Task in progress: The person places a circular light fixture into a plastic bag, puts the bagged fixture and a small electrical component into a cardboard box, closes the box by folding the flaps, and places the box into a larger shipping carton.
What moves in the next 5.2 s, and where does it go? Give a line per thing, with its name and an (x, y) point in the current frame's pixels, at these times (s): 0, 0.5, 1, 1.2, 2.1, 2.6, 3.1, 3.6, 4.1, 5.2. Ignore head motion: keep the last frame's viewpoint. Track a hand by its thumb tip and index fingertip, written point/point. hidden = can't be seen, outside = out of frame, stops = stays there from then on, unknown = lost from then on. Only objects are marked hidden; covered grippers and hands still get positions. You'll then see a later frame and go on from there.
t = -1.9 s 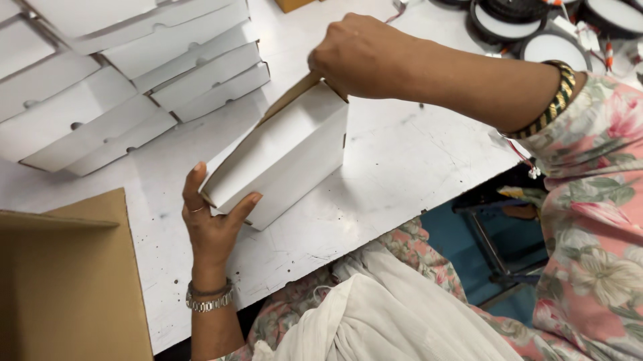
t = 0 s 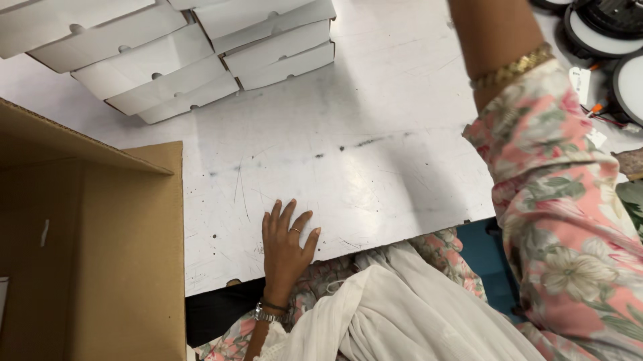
left hand: (317, 230)/(308, 213) (317, 229)/(307, 213) (317, 227)/(306, 212) (315, 227)/(304, 210) (361, 224)/(356, 199) (362, 225)/(357, 203) (362, 226)/(357, 204) outside outside outside

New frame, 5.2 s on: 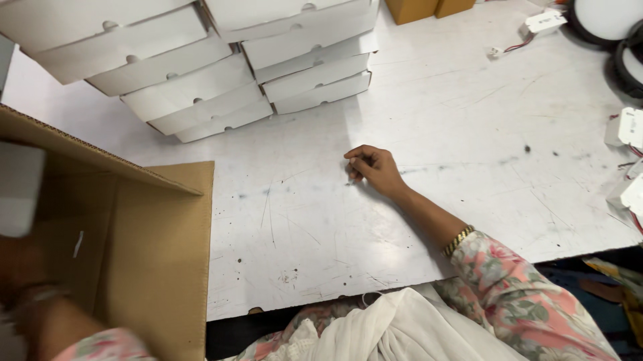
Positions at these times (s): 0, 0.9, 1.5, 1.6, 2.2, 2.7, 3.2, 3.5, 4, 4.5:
white cardboard box: (18, 189) (89, 214) (326, 240) (346, 233) (329, 218) (334, 233) (343, 191) stops
clear plastic bag: hidden hidden hidden hidden hidden hidden (340, 264) (354, 264) (394, 231) (378, 231)
left hand: (38, 214)/(37, 228) (116, 242)/(37, 260) (309, 295)/(277, 263) (321, 279)/(283, 256) (306, 254)/(285, 253) (346, 249)/(353, 236) (322, 134)/(316, 113) (339, 177)/(322, 155) (369, 271)/(367, 237) (345, 253)/(335, 266)
right hand: (354, 160)/(347, 158) (355, 157)/(348, 156) (406, 184)/(366, 188) (414, 204)/(390, 187) (409, 195)/(413, 154) (477, 302)/(446, 294) (387, 277)/(369, 249) (400, 241)/(378, 231) (421, 213)/(414, 206) (450, 295)/(454, 212)

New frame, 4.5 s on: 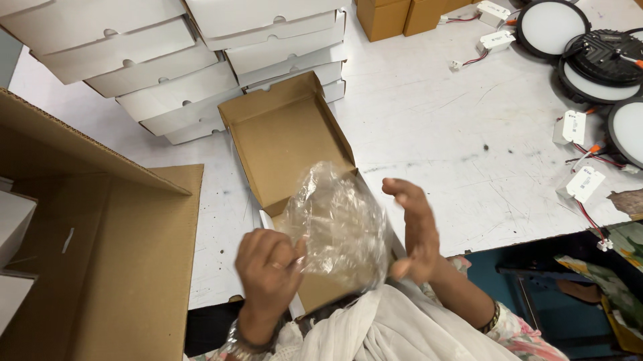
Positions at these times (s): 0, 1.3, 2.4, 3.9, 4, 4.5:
clear plastic bag: (334, 223) (333, 221) (316, 201) (332, 203) stops
round black-rimmed light fixture: (627, 131) (627, 131) (627, 131) outside outside outside
small white driver with wires: (584, 183) (584, 183) (584, 183) (584, 183) (584, 183) (572, 190)
left hand: (302, 244)/(291, 255) (305, 260)/(310, 256) (288, 241)/(293, 238) (302, 233)/(312, 219) stops
right hand: (389, 273)/(392, 198) (363, 232)/(351, 221) (481, 172)/(500, 145) (631, 130)/(615, 126) (638, 131)/(625, 128) outside/(624, 146)

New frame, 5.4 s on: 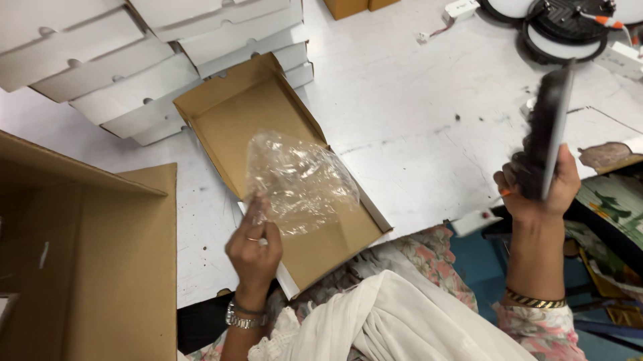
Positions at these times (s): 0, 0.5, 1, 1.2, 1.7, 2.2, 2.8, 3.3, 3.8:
clear plastic bag: (298, 183) (299, 167) (307, 146) (294, 153) (301, 145) (289, 159) (271, 163) (308, 147) (298, 155)
round black-rimmed light fixture: (548, 132) (554, 143) (364, 246) (332, 229) (329, 224) (334, 212) (329, 187) (340, 169) (325, 168)
small white driver with wires: (474, 221) (411, 237) (406, 261) (404, 268) (395, 282) (396, 266) (398, 275) (387, 272) hidden
left hand: (265, 218)/(269, 204) (275, 202)/(275, 197) (294, 200)/(306, 163) (296, 210)/(292, 173) (293, 205)/(288, 164) (288, 220)/(304, 178) (327, 254)/(335, 197) (358, 269)/(346, 206) (380, 203)/(355, 159)
right hand: (561, 152)/(529, 154) (494, 159)/(459, 140) (385, 190)/(361, 201) (376, 196)/(355, 188) (375, 216)/(355, 189) (382, 195)/(364, 194) (367, 194)/(375, 160) (378, 176)/(371, 167) (363, 186)/(379, 158)

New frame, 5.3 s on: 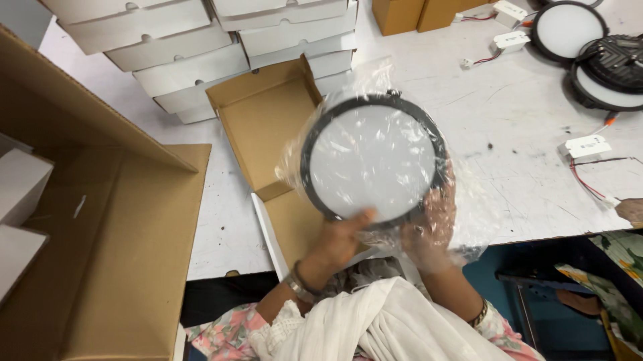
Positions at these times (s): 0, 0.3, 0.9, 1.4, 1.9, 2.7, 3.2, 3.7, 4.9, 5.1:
clear plastic bag: (380, 165) (368, 173) (420, 182) (470, 118) (318, 212) (322, 225) (327, 232) stops
round black-rimmed light fixture: (373, 160) (357, 163) (420, 187) (467, 118) (320, 210) (317, 224) (321, 231) stops
small white driver with wires: hidden hidden hidden hidden (396, 183) (396, 183) (398, 160) (315, 181) (317, 171) (312, 175)
left hand: (365, 216)/(366, 196) (372, 218)/(375, 200) (408, 234)/(407, 206) (312, 288)/(328, 256) (315, 284)/(324, 276) (341, 210)/(336, 181) (346, 215)/(339, 187) (297, 187)/(292, 172) (285, 201)/(277, 206) (300, 205)/(285, 205)
right hand: (408, 199)/(434, 169) (419, 197)/(427, 168) (429, 200)/(429, 185) (507, 129)/(510, 124) (324, 177)/(331, 171) (406, 181)/(415, 161) (383, 173)/(409, 143) (327, 196)/(314, 173) (334, 197)/(321, 183) (325, 200)/(318, 186)

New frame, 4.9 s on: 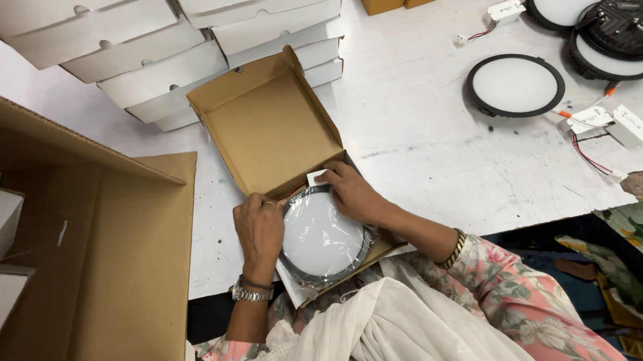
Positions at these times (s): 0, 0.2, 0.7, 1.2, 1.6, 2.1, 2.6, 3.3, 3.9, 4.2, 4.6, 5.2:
white cardboard box: (293, 175) (293, 175) (293, 175) (282, 200) (280, 163) (322, 228) (333, 160) (373, 147) (365, 158) (375, 154) (373, 153) (384, 197)
round black-rimmed light fixture: (321, 235) (325, 233) (312, 244) (312, 244) (312, 244) hidden hidden hidden hidden hidden hidden hidden
left hand: (285, 202)/(277, 208) (301, 205)/(285, 206) (211, 117)/(179, 113) (211, 161)/(204, 149) (224, 145)/(207, 125) (282, 274)/(279, 245) (314, 195)/(278, 157) (335, 170)/(318, 150) (340, 180)/(320, 144) (343, 181)/(323, 142) (345, 179)/(322, 141) (360, 232)/(298, 180)
right hand: (334, 193)/(320, 179) (325, 197)/(318, 183) (336, 87)/(343, 65) (292, 111)/(286, 107) (331, 90)/(327, 62) (385, 255)/(368, 231) (389, 153)/(409, 99) (285, 172)/(285, 161) (439, 116)/(441, 86) (440, 93)/(433, 92) (436, 94)/(435, 91) (443, 196)/(438, 135)

